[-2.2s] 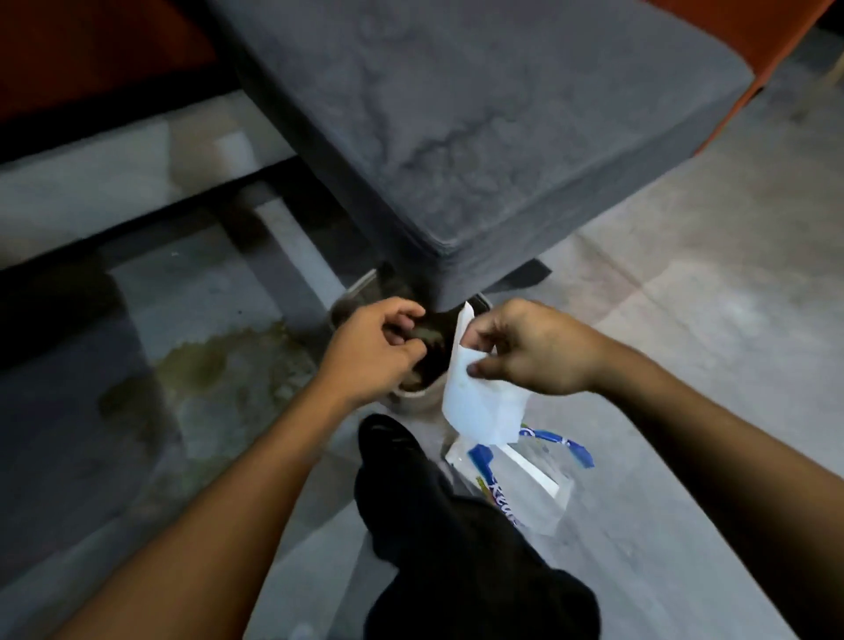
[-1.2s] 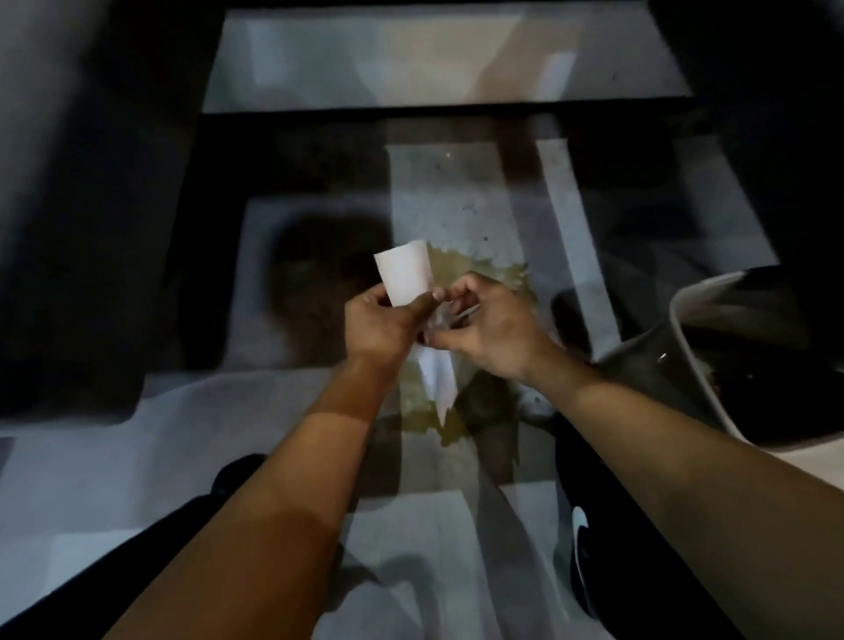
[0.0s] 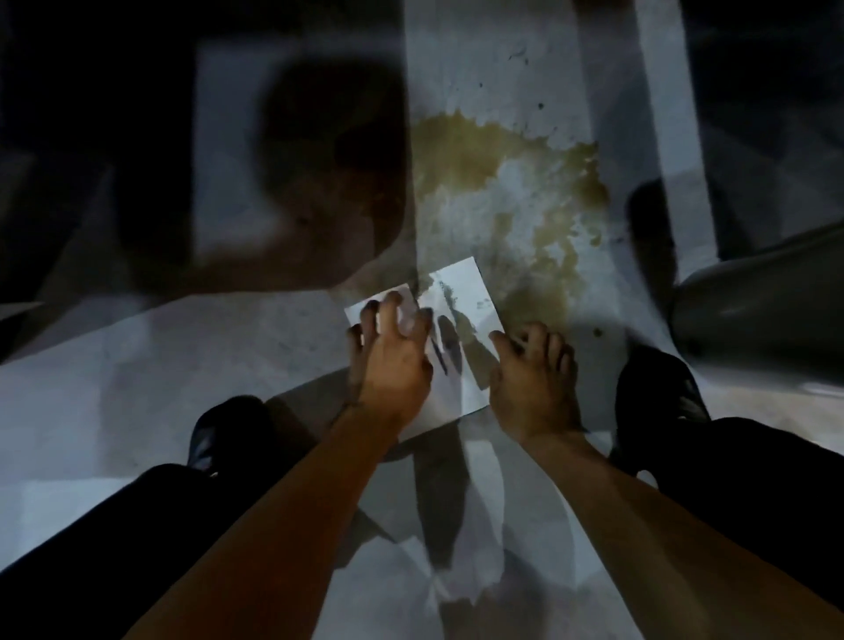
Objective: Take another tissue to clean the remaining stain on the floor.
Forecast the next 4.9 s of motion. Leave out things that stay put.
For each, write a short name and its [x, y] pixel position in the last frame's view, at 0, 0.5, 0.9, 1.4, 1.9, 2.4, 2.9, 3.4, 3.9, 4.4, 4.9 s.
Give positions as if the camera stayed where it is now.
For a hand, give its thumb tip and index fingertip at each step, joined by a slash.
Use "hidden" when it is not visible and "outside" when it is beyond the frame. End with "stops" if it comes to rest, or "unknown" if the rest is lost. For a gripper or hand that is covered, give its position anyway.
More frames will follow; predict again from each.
white paper tissue (first): [433, 343] [452, 333] [461, 319] [474, 309] [523, 302] [540, 286] [558, 202] [581, 190] [560, 158] [440, 151] [408, 195]
left hand: [429, 356]/[424, 297] [468, 368]/[451, 305] [487, 345]/[474, 287] [463, 353]/[492, 284] [515, 332]/[517, 289] [502, 315]/[504, 298] [545, 253]/[539, 234] [529, 235]/[527, 226] [479, 214]/[488, 184] [410, 191]/[417, 176] [404, 198]/[396, 204]
right hand: [501, 378]/[499, 345] [460, 380]/[482, 330] [482, 358]/[506, 311] [452, 375]/[465, 334] [537, 355]/[531, 299] [520, 326]/[520, 304] [558, 222]/[562, 213] [570, 210]/[575, 204] [545, 170]/[562, 153] [425, 198]/[419, 150] [438, 219]/[430, 199]

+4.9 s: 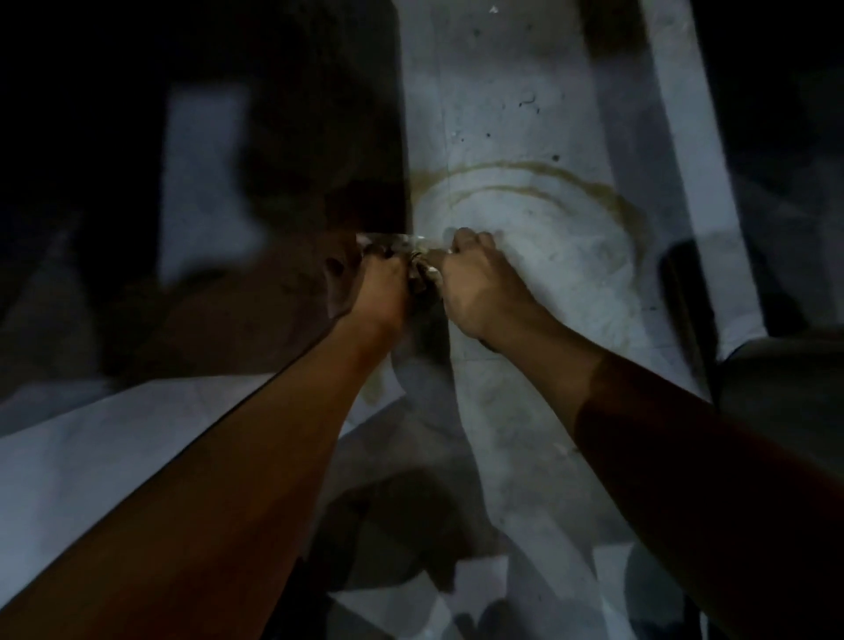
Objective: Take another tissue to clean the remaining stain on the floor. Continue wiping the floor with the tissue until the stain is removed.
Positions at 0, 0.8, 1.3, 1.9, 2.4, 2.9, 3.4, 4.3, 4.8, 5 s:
white paper tissue (first): [411, 256] [439, 333] [525, 291] outside outside hidden hidden hidden outside outside
left hand: [407, 262]/[397, 265] [439, 345]/[449, 349] [561, 331]/[567, 312] unknown
right hand: [446, 283]/[436, 259] [445, 353]/[439, 329] [546, 306]/[566, 304] unknown

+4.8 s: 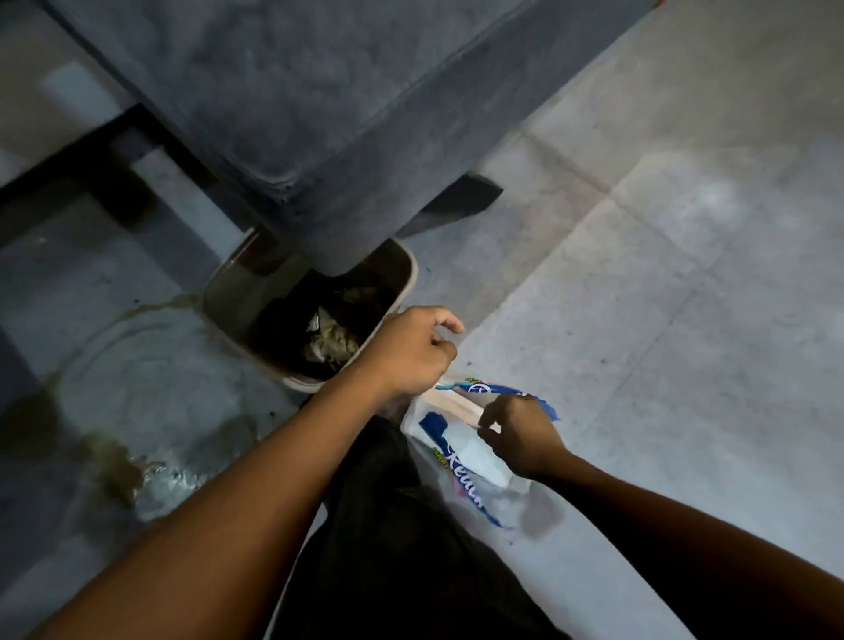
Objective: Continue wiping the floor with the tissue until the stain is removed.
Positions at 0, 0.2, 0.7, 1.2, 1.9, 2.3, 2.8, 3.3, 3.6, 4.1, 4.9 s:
white paper tissue (second): [475, 433] [481, 448] [509, 411] [507, 465] [458, 460] [458, 460] [458, 460] [458, 460] [458, 460] [458, 460] [473, 488]
left hand: [446, 347]/[462, 332] [440, 348]/[458, 332] [400, 353]/[403, 336] [402, 381]/[411, 364] [421, 384]/[425, 361] [407, 388]/[426, 367] [402, 378]/[420, 350] [408, 375]/[425, 349] [412, 376]/[428, 351] [413, 378]/[434, 357] [443, 381]/[460, 368]
right hand: [484, 427]/[484, 431] [497, 432]/[506, 436] [532, 357]/[539, 365] [525, 417]/[529, 433] [490, 467]/[466, 459] [439, 392]/[436, 380] [440, 409]/[433, 394] [446, 400]/[460, 377] [451, 405]/[474, 379] [473, 417]/[497, 394] [487, 433]/[490, 433]

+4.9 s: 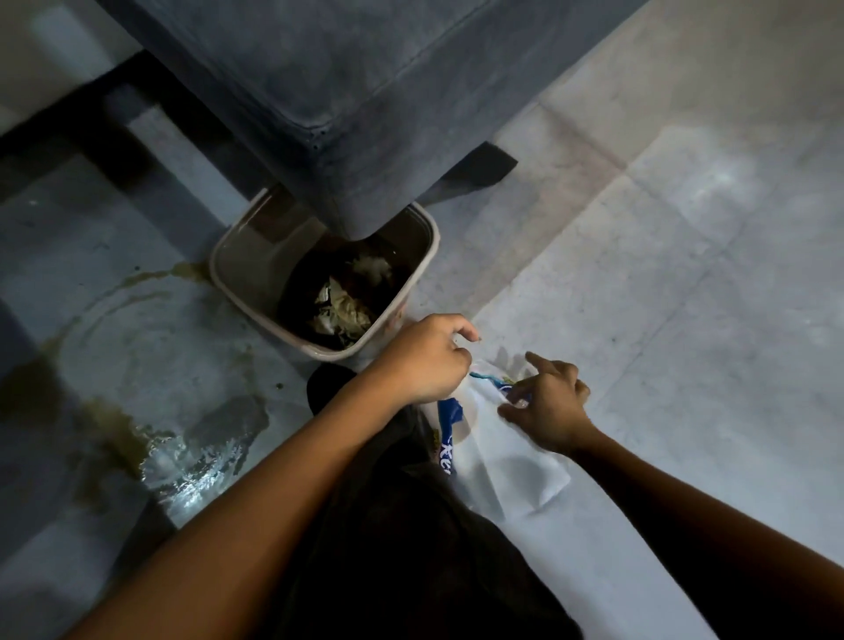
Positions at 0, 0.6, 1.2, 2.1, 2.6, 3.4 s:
white paper tissue (second): [512, 455] hidden hidden outside [115, 289] [34, 340]
left hand: [462, 353]/[479, 341] [480, 301]/[479, 264] outside [109, 425]/[107, 412] [95, 366]/[87, 351] [33, 399]/[35, 379]
right hand: [500, 407]/[502, 408] [578, 204]/[575, 196] outside [137, 428]/[144, 412] [191, 253]/[208, 244] [88, 330]/[121, 292]

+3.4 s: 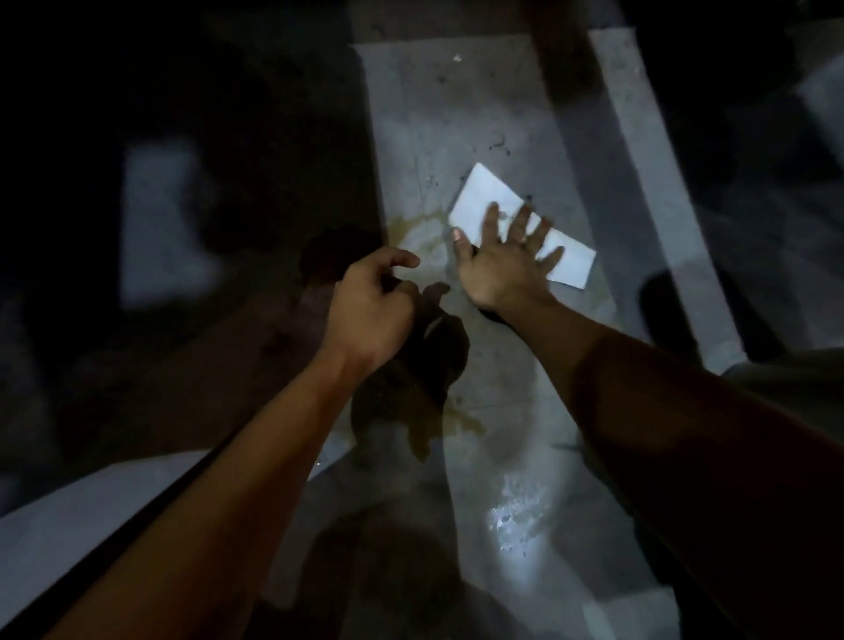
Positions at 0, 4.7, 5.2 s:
white paper tissue (second): [520, 230] [365, 356] [426, 413]
left hand: [404, 285]/[419, 262] [338, 348]/[336, 331] [406, 412]/[410, 410]
right hand: [457, 230]/[498, 205] [382, 338]/[367, 341] [443, 408]/[433, 399]

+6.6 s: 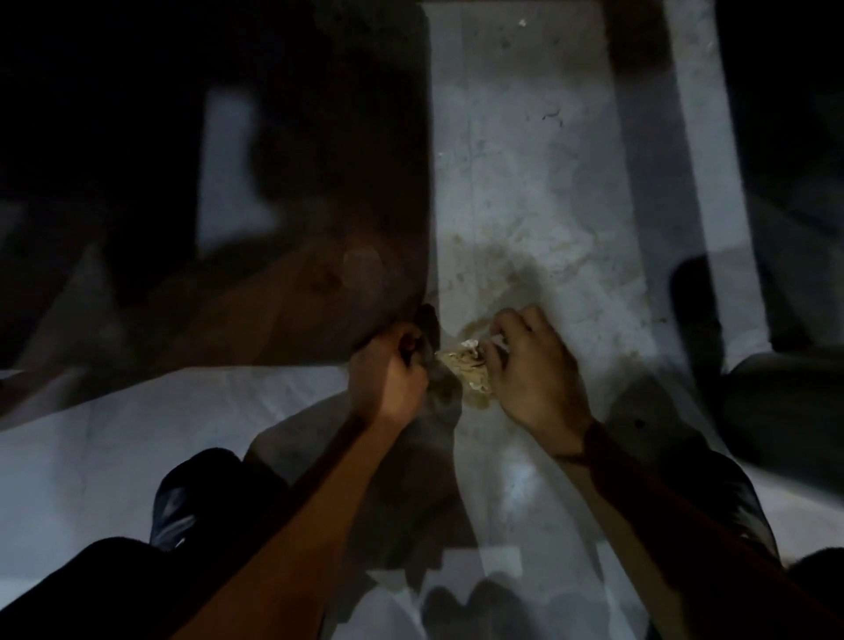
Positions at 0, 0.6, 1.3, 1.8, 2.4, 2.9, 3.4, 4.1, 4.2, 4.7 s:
white paper tissue (second): [472, 366] [516, 280] [424, 376] [473, 311] [453, 373] [421, 391] [648, 327] outside outside hidden
left hand: [412, 348]/[410, 326] [441, 343]/[445, 323] [379, 371]/[386, 351] [320, 374]/[324, 341] [347, 361]/[352, 351] [401, 399]/[400, 373] [686, 374]/[719, 367] outside outside outside
right hand: [482, 343]/[489, 327] [515, 318]/[504, 281] [423, 392]/[419, 367] [470, 328]/[464, 316] [467, 405]/[445, 390] [422, 431]/[407, 412] [707, 376]/[742, 365] outside outside outside

